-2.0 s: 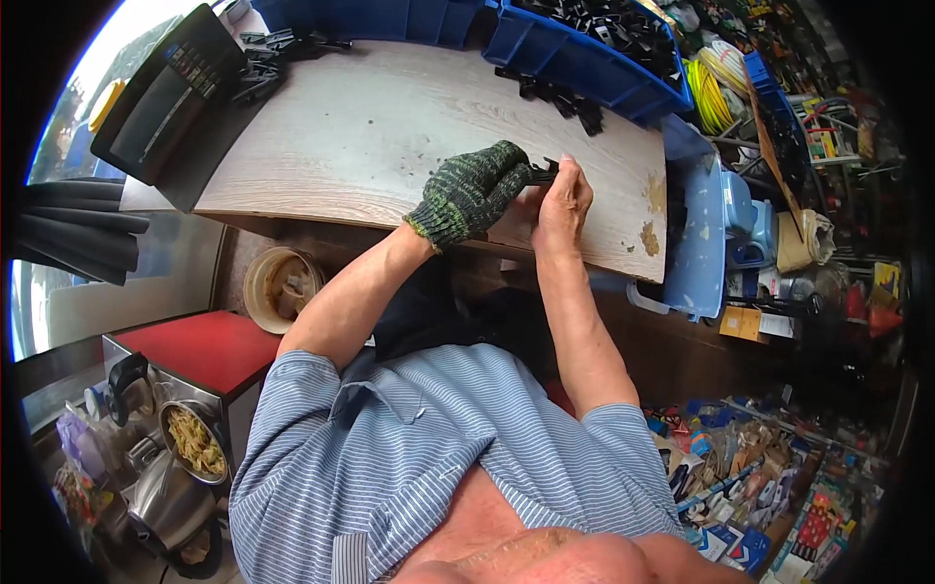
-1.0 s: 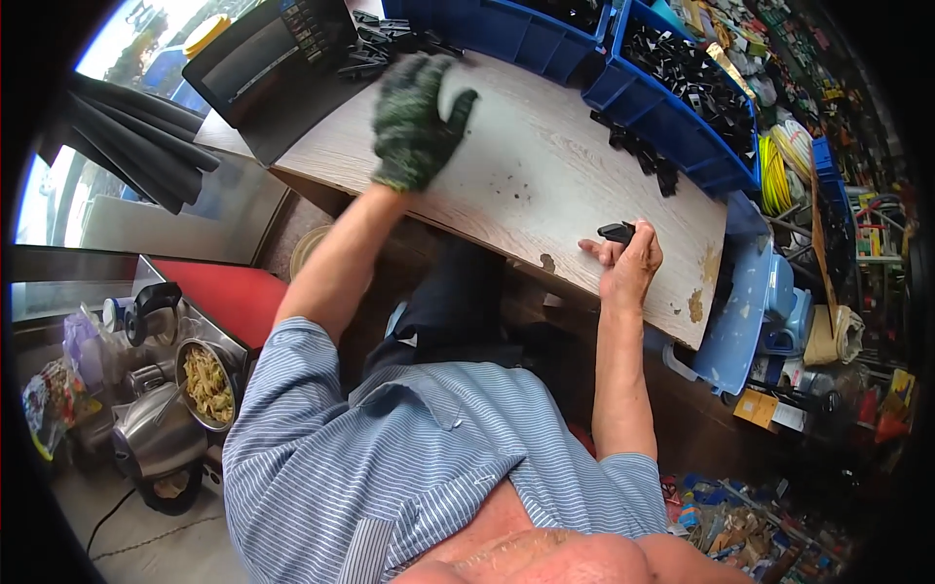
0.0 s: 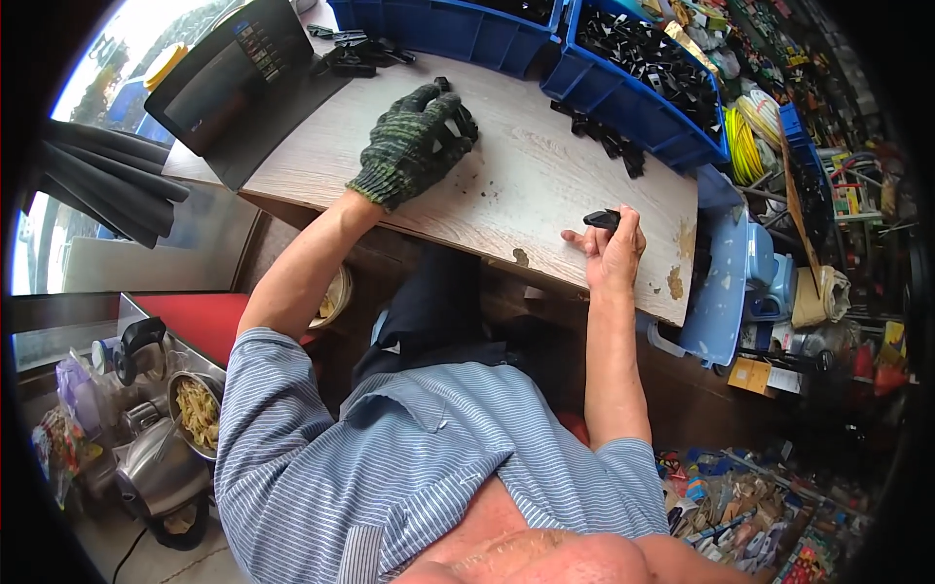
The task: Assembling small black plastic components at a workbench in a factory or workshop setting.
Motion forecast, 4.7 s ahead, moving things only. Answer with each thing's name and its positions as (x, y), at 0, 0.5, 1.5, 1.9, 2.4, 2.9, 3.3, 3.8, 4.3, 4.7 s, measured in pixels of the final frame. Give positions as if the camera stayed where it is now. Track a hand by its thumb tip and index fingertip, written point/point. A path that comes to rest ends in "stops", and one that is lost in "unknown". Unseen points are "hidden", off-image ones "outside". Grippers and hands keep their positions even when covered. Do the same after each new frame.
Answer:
black plastic clip: hidden (453, 142) (525, 169) (512, 165) (544, 190) (578, 218) (582, 216) (582, 218) (587, 219) (591, 221)
black U-shaped spring: hidden hidden (635, 169) (579, 185) (571, 203) (592, 203) (587, 208) (590, 207) hidden hidden
left hand: (461, 140)/(461, 102) (442, 149)/(448, 127) (516, 173)/(520, 155) (574, 208)/(573, 182) (555, 200)/(557, 170) (564, 216)/(561, 203) (569, 206)/(569, 194) (566, 204)/(566, 192) (592, 223)/(592, 201) (579, 198)/(568, 178)
right hand: (625, 206)/(612, 217) (730, 260)/(714, 269) (625, 167)/(631, 178) (581, 183)/(581, 196) (580, 191)/(576, 216) (615, 195)/(591, 200) (601, 205)/(584, 214) (606, 205)/(591, 217) (608, 204)/(597, 220) (610, 204)/(599, 221)

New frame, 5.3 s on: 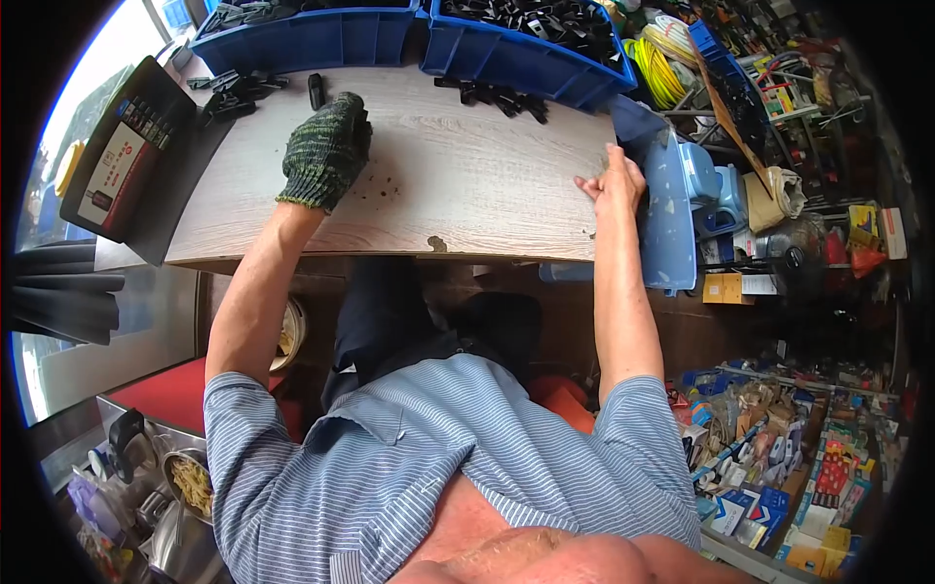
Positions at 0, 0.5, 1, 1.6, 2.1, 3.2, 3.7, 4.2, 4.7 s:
black plastic clip: (359, 128) (405, 147) (400, 148) (395, 150) (459, 172) (533, 171) hidden hidden hidden
black plastic clip: (316, 91) (316, 91) (316, 91) (316, 91) (316, 91) (316, 91) (408, 140) (413, 140) (405, 145)
black U-shaped spring: hidden (545, 113) (528, 132) (513, 151) (497, 170) hidden hidden hidden hidden
black U-shaped spring: hidden hidden hidden hidden hidden (539, 104) (539, 104) (541, 104) (473, 154)
left hand: (359, 123)/(356, 106) (394, 153)/(395, 123) (430, 165)/(426, 136) (470, 190)/(466, 180) (448, 182)/(452, 168) (394, 100)/(368, 83) (389, 151)/(409, 133) (404, 152)/(405, 129) (478, 180)/(465, 148)
right hand: (611, 144)/(608, 154) (530, 115)/(544, 120) (528, 124)/(531, 133) (481, 160)/(477, 184) (513, 156)/(500, 179) (557, 160)/(543, 178) (581, 124)/(587, 130) (533, 107)/(544, 112) (485, 152)/(487, 160)

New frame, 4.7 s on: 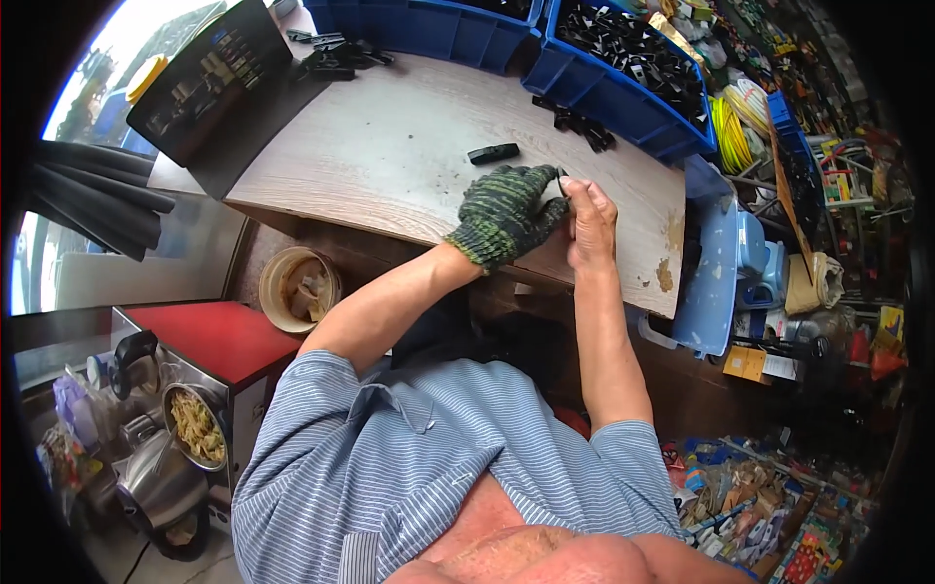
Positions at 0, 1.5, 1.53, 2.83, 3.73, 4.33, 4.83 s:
black plastic clip: (494, 153) (569, 205) (567, 205) hidden (593, 203) hidden hidden
black plastic clip: hidden hidden hidden hidden (349, 80) (443, 141) (452, 140)
black U-shaped spring: (561, 180) (578, 196) (578, 196) hidden hidden hidden hidden
left hand: (555, 204)/(550, 171) (548, 200)/(554, 197) (548, 199)/(554, 195) (585, 218)/(580, 202) (326, 76)/(330, 62) (377, 109)/(390, 92) (453, 146)/(453, 116)
right hand: (567, 180)/(566, 187) (589, 192)/(572, 198) (589, 193)/(572, 198) (596, 200)/(581, 217) (623, 193)/(609, 208) (651, 177)/(648, 189) (591, 135)/(604, 137)

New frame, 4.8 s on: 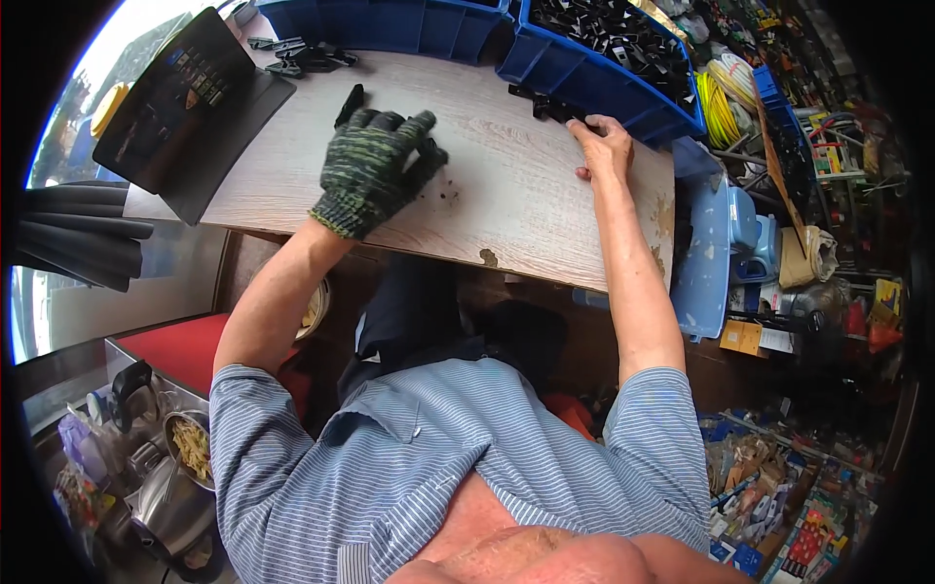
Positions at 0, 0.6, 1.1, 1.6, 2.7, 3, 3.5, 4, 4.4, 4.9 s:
black plastic clip: (424, 137) (435, 135) (423, 138) (436, 133) (541, 198) (551, 198) (546, 197) (542, 197) (572, 189) (603, 182)
black plastic clip: (351, 105) (351, 105) (351, 105) (351, 105) (351, 105) (351, 105) (351, 105) (351, 105) (351, 105) (371, 105)
black U-shaped spring: (584, 121) (574, 142) (552, 160) (524, 183) (547, 189) (556, 189) (551, 188) (547, 187) hidden hidden
left hand: (425, 145)/(422, 113) (439, 139)/(431, 121) (511, 194)/(507, 182) (439, 144)/(424, 134) (521, 182)/(516, 163) (533, 185)/(525, 163) (543, 190)/(533, 168) (531, 188)/(525, 168) (548, 192)/(536, 166) (380, 110)/(365, 89)
right hand: (572, 120)/(586, 121) (576, 131)/(575, 146) (515, 169)/(513, 188) (536, 168)/(524, 187) (564, 180)/(552, 199) (570, 182)/(560, 199) (563, 182)/(555, 200) (563, 182)/(550, 198) (561, 184)/(555, 205) (628, 178)/(614, 190)

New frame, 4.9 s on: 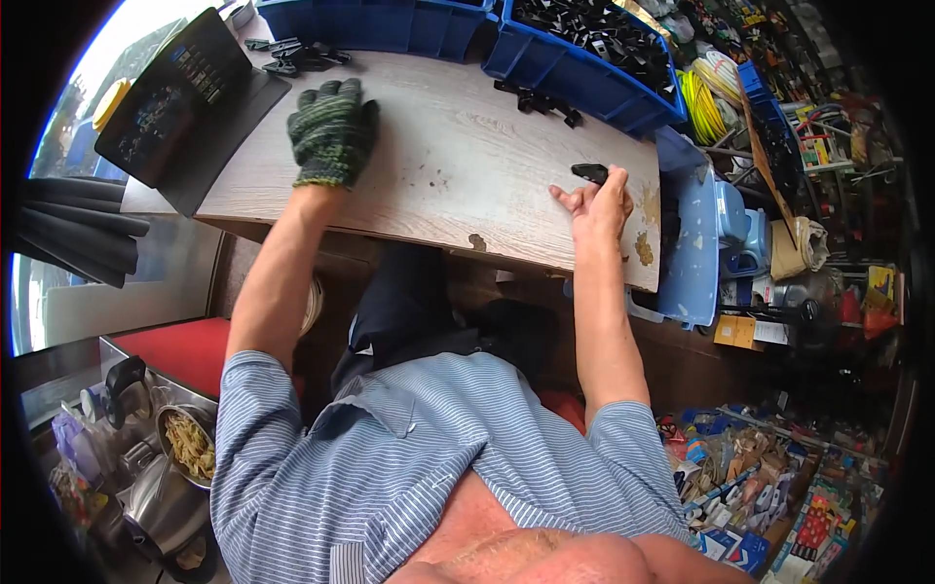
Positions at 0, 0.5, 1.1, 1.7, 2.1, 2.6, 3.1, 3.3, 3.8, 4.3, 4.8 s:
black plastic clip: (362, 100) (385, 100) (431, 123) (418, 126) (429, 123) (517, 184) (523, 188) (525, 189) (530, 193) (602, 172) hidden
black U-shaped spring: (573, 117) (573, 117) (577, 123) (544, 146) (512, 168) (528, 168) hidden hidden hidden hidden hidden
left hand: (374, 104)/(359, 85) (383, 109)/(382, 99) (423, 123)/(419, 102) (505, 175)/(502, 162) (428, 133)/(416, 114) (500, 183)/(498, 173) (522, 180)/(518, 158) (535, 185)/(529, 156) (320, 76)/(317, 60) (306, 83)/(307, 64) (412, 130)/(421, 118)
right hand: (614, 168)/(601, 180) (617, 138)/(613, 155) (578, 110)/(578, 127) (507, 149)/(502, 170) (523, 156)/(515, 173) (546, 158)/(529, 171) (546, 171)/(537, 187) (546, 172)/(540, 188) (551, 173)/(540, 181) (622, 163)/(608, 172) (607, 134)/(608, 142)

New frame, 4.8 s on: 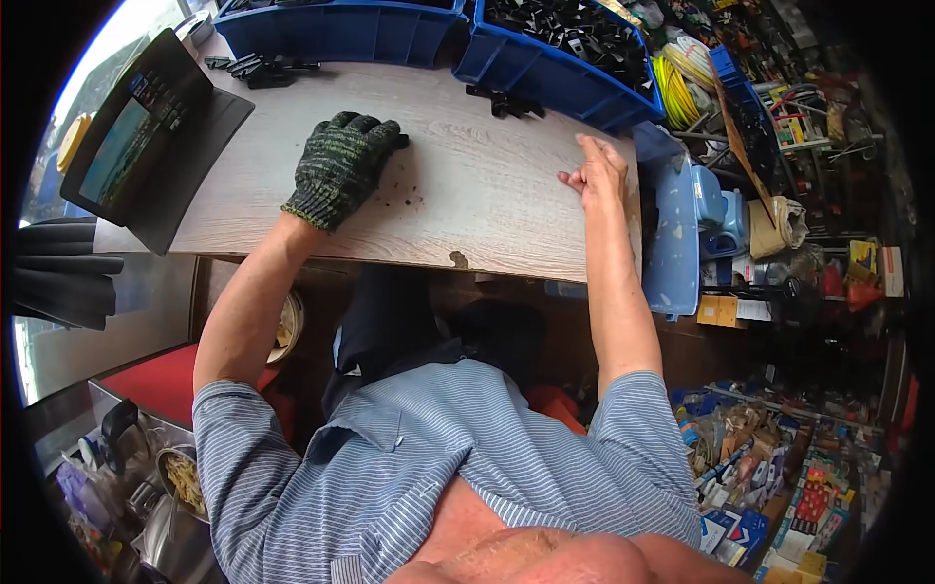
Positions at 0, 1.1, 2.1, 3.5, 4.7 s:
black plastic clip: (399, 142) (384, 142) (426, 145) (508, 206) (513, 206)
bunch of black plastic clips: (267, 70) (267, 70) (267, 70) (277, 68) (351, 118)
left hand: (384, 145)/(392, 131) (478, 188)/(488, 159) (421, 157)/(413, 147) (289, 52)/(257, 44) (248, 61)/(242, 66)
right hand: (584, 134)/(585, 141) (496, 176)/(491, 184) (526, 162)/(514, 193) (532, 180)/(522, 193) (537, 176)/(522, 189)

